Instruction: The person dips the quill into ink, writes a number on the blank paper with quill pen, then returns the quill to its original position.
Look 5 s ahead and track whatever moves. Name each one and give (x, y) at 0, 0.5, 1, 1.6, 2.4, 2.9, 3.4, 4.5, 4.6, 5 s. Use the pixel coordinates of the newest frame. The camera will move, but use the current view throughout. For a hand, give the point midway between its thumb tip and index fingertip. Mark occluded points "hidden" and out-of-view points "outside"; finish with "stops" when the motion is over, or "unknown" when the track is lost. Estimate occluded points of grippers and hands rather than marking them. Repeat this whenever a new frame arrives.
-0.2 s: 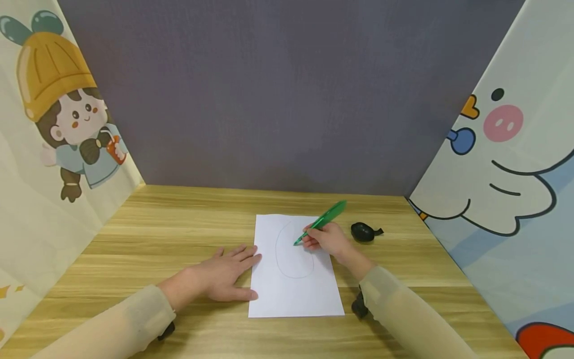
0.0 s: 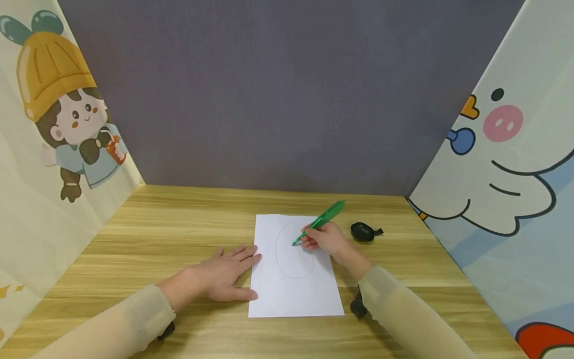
green quill pen: (320, 221) (316, 222) (312, 222) (308, 223) (304, 225) (303, 227) (303, 229) (340, 224) (344, 224) (357, 225)
right hand: (306, 233) (303, 234) (299, 235) (295, 235) (291, 239) (291, 241) (291, 242) (326, 233) (330, 233) (343, 233)

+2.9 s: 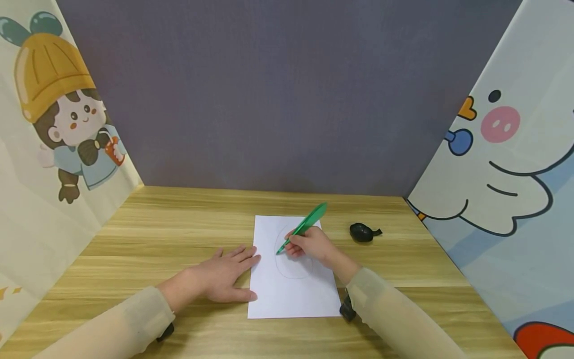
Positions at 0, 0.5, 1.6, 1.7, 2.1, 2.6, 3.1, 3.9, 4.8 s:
green quill pen: (302, 227) (301, 229) (339, 224) (343, 224) (356, 225) (371, 225) (379, 226) (376, 236) (366, 245)
right hand: (290, 241) (290, 243) (325, 233) (329, 234) (341, 234) (356, 231) (362, 232) (364, 229) (367, 229)

